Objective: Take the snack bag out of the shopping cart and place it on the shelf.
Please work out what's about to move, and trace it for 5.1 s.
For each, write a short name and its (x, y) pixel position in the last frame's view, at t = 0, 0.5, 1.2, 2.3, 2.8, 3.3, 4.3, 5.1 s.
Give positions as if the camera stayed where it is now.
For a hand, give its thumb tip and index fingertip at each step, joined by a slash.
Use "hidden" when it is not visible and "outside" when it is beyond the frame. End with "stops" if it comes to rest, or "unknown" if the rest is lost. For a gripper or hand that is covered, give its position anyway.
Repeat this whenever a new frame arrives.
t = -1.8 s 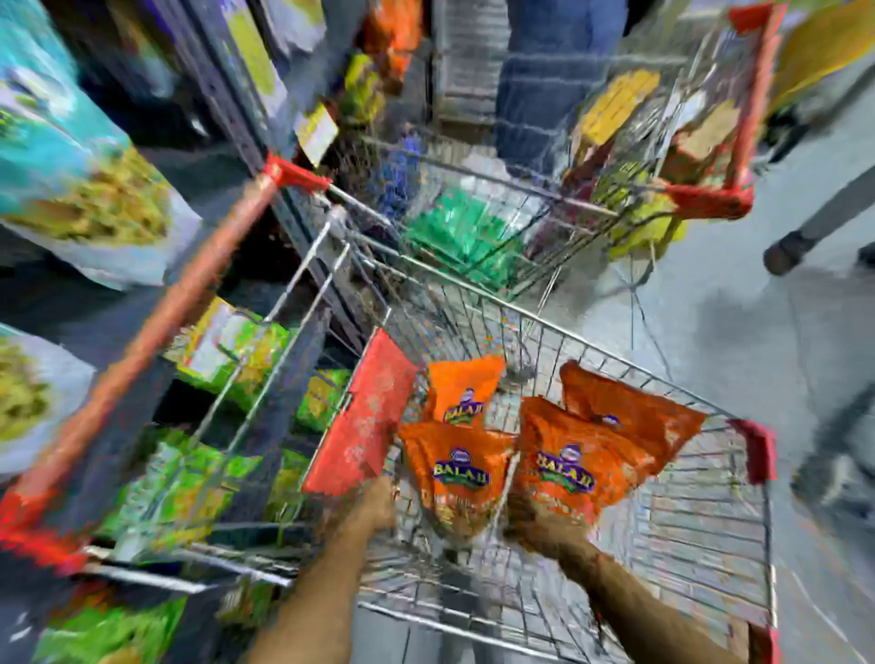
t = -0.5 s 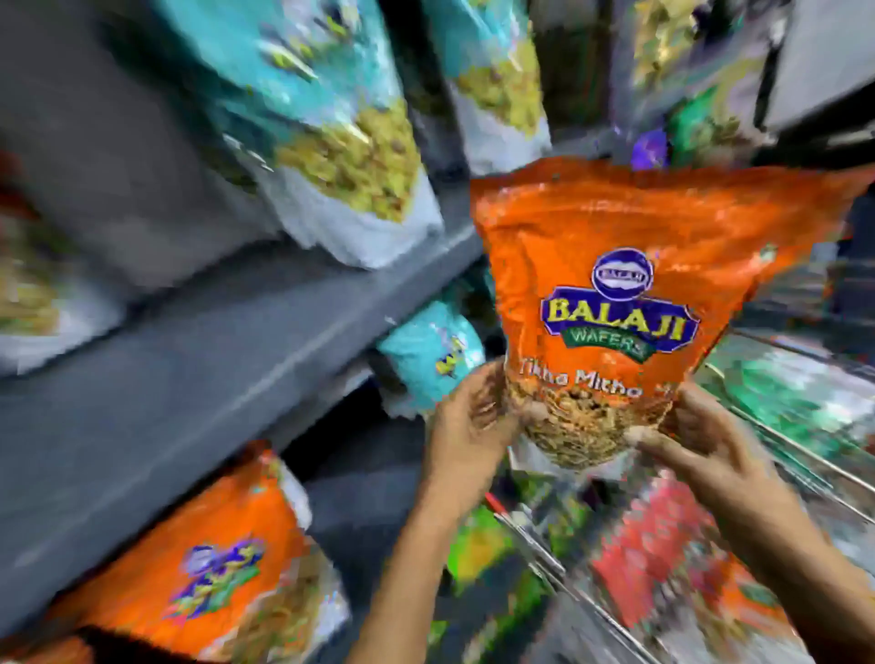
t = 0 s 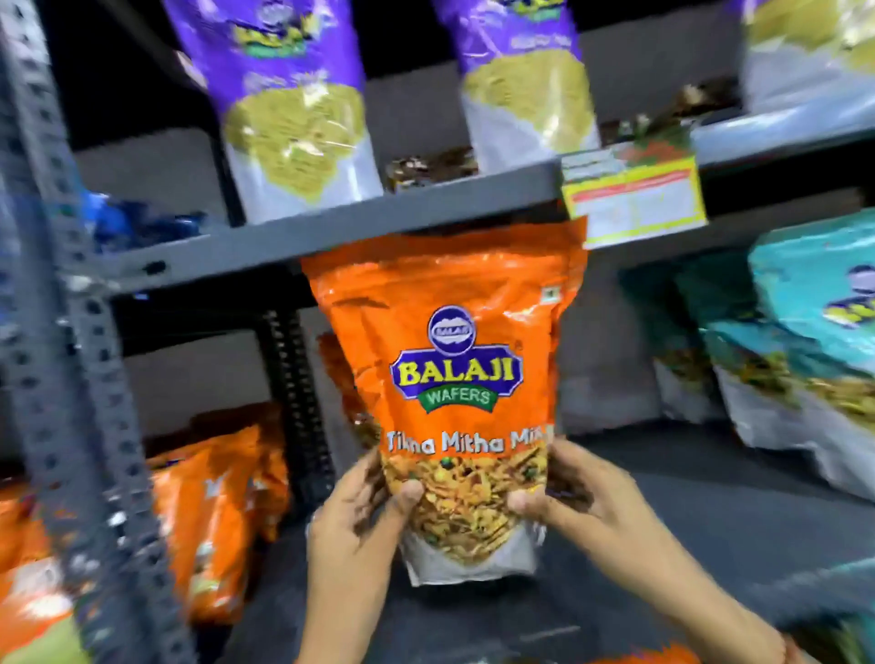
orange Balaji Tikha Mitha Mix bag: (461, 404) (361, 433) (376, 431) hidden hidden hidden (359, 429) (359, 429)
orange Balaji Tikha Mitha Mix bag: hidden hidden hidden hidden hidden hidden outside (531, 379)
left hand: (419, 491)/(404, 444) (319, 467)/(312, 459) (329, 462)/(327, 451) outside unknown
right hand: (508, 497)/(502, 455) (375, 474)/(371, 455) (371, 465)/(378, 441) unknown

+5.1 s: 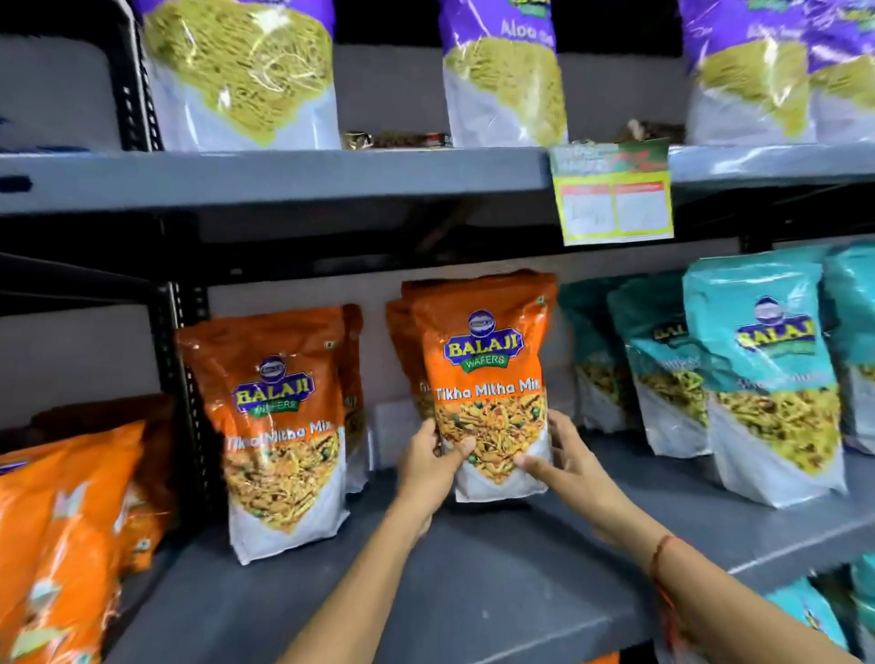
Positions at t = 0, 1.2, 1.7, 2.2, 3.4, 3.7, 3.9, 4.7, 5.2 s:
orange Balaji Tikha Mitha Mix bag: hidden hidden hidden hidden outside (604, 369) (476, 407) (412, 430) (406, 428)
left hand: (472, 443)/(462, 429) outside unknown
right hand: (514, 460)/(525, 413) outside unknown

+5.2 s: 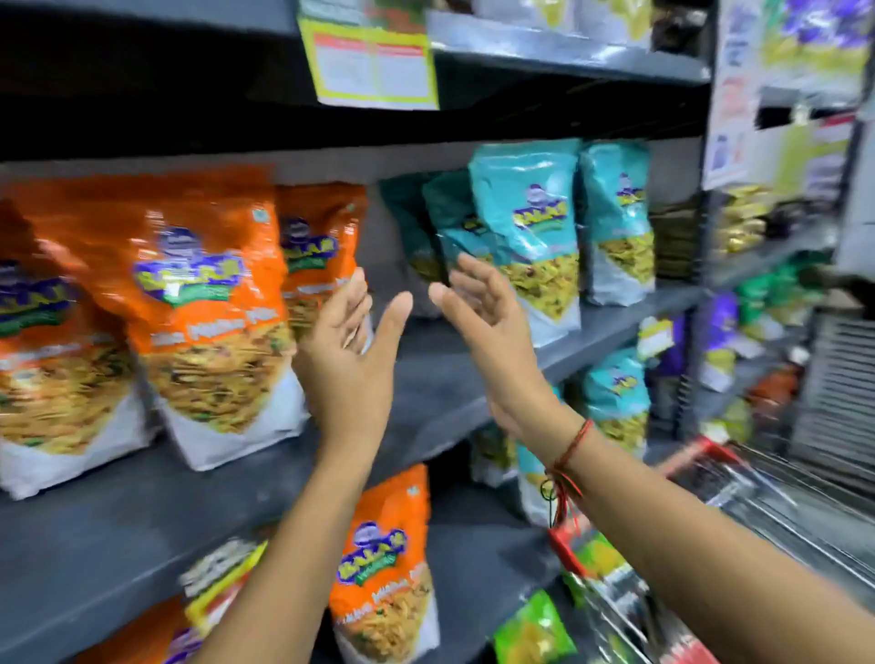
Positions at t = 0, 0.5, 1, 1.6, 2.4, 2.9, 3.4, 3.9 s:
orange Balaji Tikha Mitha Mix bag: outside outside outside outside (759, 326) (494, 238) (478, 265) (483, 261)
left hand: (418, 304)/(379, 278) outside outside outside (674, 444)/(657, 394) (468, 326)/(450, 297) (470, 326)/(444, 320) (481, 327)/(436, 319)
right hand: (449, 295)/(469, 262) outside outside outside (740, 484)/(760, 429) (522, 348)/(526, 315) (512, 351)/(512, 328) (520, 340)/(527, 307)

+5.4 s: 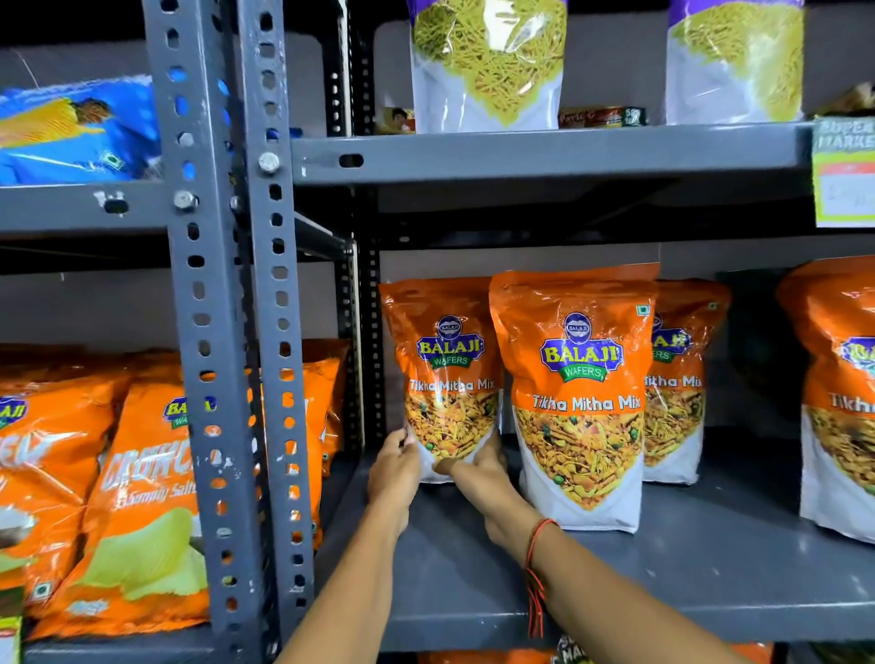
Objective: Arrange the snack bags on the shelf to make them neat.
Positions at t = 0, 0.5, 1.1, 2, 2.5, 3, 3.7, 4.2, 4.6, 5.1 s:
orange Balaji Tikha Mitha Mix bag: (448, 379) (463, 381) (486, 384) stops
orange Balaji Tikha Mitha Mix bag: (677, 381) (677, 381) (677, 381) (677, 381) (677, 381) (677, 381) (635, 378) (620, 381) (626, 381) (639, 383)
orange Balaji Tikha Mitha Mix bag: (580, 397) (580, 397) (575, 397) (484, 400) (474, 413) stops
left hand: (411, 435)/(412, 429) (432, 443)/(430, 432) (563, 482)/(541, 464) (478, 512)/(461, 476) (467, 514)/(450, 472) (689, 448)/(659, 382) (650, 460)/(594, 429) (636, 464)/(590, 434) (639, 453)/(585, 414) (874, 475)/(792, 422)
right hand: (436, 464)/(467, 430) (441, 459)/(476, 439) (618, 444)/(656, 411) (514, 536)/(520, 462) (496, 542)/(509, 470) (660, 423)/(724, 371) (656, 477)/(662, 420) (647, 480)/(641, 422) (655, 460)/(673, 404) outside

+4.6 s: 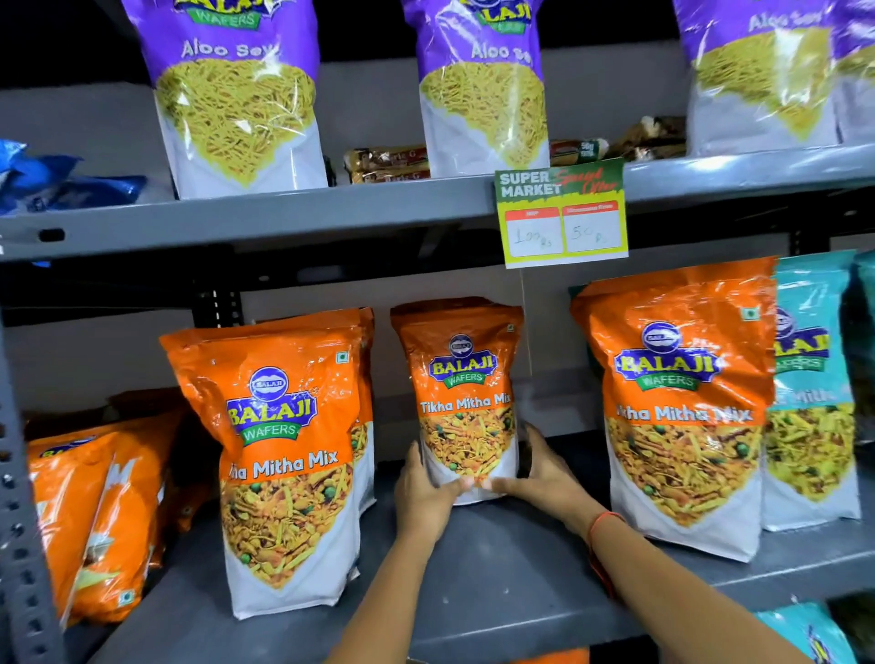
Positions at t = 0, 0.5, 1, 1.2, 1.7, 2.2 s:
orange Balaji Tikha Mitha Mix bag: (680, 408) (680, 408) (661, 402) (595, 391) (478, 423) (479, 425)
left hand: (471, 475)/(429, 440) (646, 477)/(600, 430) (666, 509)/(624, 459) (605, 498)/(561, 448) (501, 520)/(438, 475) (501, 533)/(424, 481)
right hand: (485, 480)/(514, 421) (690, 432)/(768, 394) (684, 518)/(720, 496) (620, 513)/(643, 470) (511, 541)/(520, 483) (519, 529)/(541, 458)

